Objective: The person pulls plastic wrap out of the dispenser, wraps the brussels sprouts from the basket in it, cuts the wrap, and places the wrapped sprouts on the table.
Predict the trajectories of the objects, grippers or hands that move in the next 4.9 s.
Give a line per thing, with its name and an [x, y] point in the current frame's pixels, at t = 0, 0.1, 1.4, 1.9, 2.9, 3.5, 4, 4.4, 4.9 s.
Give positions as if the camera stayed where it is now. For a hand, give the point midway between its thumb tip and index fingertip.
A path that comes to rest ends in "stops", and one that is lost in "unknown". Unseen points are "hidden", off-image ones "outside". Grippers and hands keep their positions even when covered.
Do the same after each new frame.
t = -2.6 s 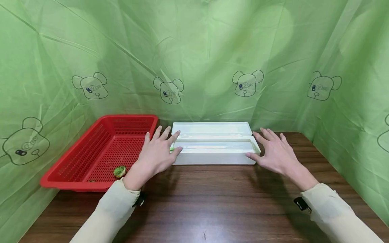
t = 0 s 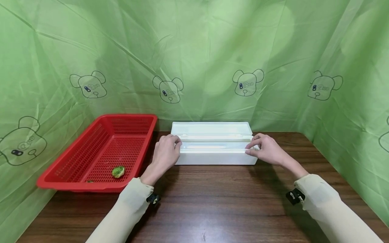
left hand: [178, 144] [178, 143] [181, 136] [181, 135] stops
right hand: [246, 152] [245, 150] [238, 144] [241, 142] [247, 138] [240, 142] [241, 141] [244, 140] [245, 136]

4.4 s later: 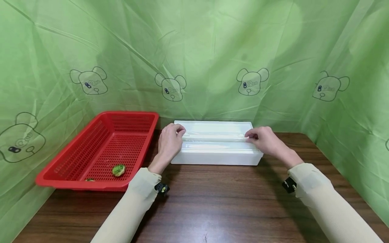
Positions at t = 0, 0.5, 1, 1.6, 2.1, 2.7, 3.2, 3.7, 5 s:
clear plastic wrap sheet: [215, 142] [216, 142] [216, 142] [218, 143] [218, 143] [217, 139] [218, 137] [219, 135] [220, 129]
left hand: [183, 131] [183, 131] [183, 132] [182, 133] [182, 136] [180, 131] [179, 125] [178, 122] [175, 113]
right hand: [247, 140] [249, 136] [252, 140] [255, 140] [255, 137] [254, 131] [257, 127] [261, 126] [268, 117]

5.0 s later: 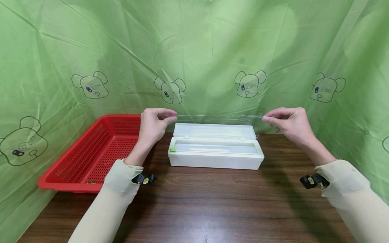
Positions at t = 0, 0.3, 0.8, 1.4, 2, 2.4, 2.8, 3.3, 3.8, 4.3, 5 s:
clear plastic wrap sheet: [219, 130] [219, 128] [219, 125] [220, 123] [221, 126] [223, 137] [223, 154] [221, 179] [219, 188] stops
left hand: [174, 116] [173, 113] [172, 108] [170, 105] [167, 110] [164, 126] [164, 157] [167, 198] [172, 218] [177, 222] [180, 208]
right hand: [266, 118] [267, 114] [270, 109] [276, 108] [283, 116] [291, 135] [294, 163] [286, 201] [272, 217] [263, 215] [258, 202]

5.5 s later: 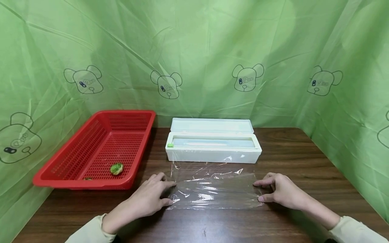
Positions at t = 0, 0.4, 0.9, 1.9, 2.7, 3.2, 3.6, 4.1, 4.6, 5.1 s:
left hand: [172, 195] [172, 194] [171, 193] [170, 192] [169, 168] [171, 167] [152, 168] [115, 156] [120, 162] [119, 169]
right hand: [255, 194] [256, 190] [255, 192] [252, 191] [254, 162] [254, 162] [251, 179] [251, 192] stops

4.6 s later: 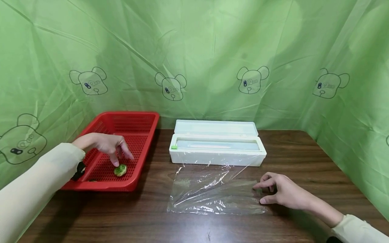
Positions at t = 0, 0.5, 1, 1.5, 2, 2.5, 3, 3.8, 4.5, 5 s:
green brussels sprout: [120, 170] [121, 170] [124, 161] [125, 159] [125, 158] [125, 151] [128, 144] [154, 147] [174, 162] [193, 183]
left hand: [123, 164] [123, 171] [123, 162] [124, 159] [124, 159] [124, 151] [127, 146] [152, 148] [174, 165] [193, 187]

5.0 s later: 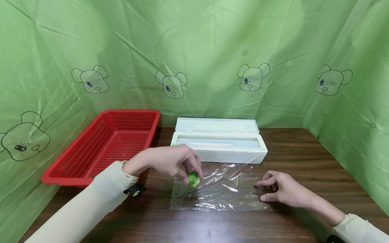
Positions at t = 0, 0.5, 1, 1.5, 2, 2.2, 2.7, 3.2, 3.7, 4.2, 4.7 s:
green brussels sprout: [193, 180] [211, 193] [216, 193] stops
left hand: [193, 184] [211, 196] [217, 198] [218, 199] [219, 195] [205, 194] [174, 213] [173, 212] [173, 206] [174, 195] [181, 186]
right hand: [258, 194] [258, 194] [258, 194] [256, 199] [255, 209] [257, 211] [261, 211] [261, 211] [261, 205] [261, 195] [258, 190]

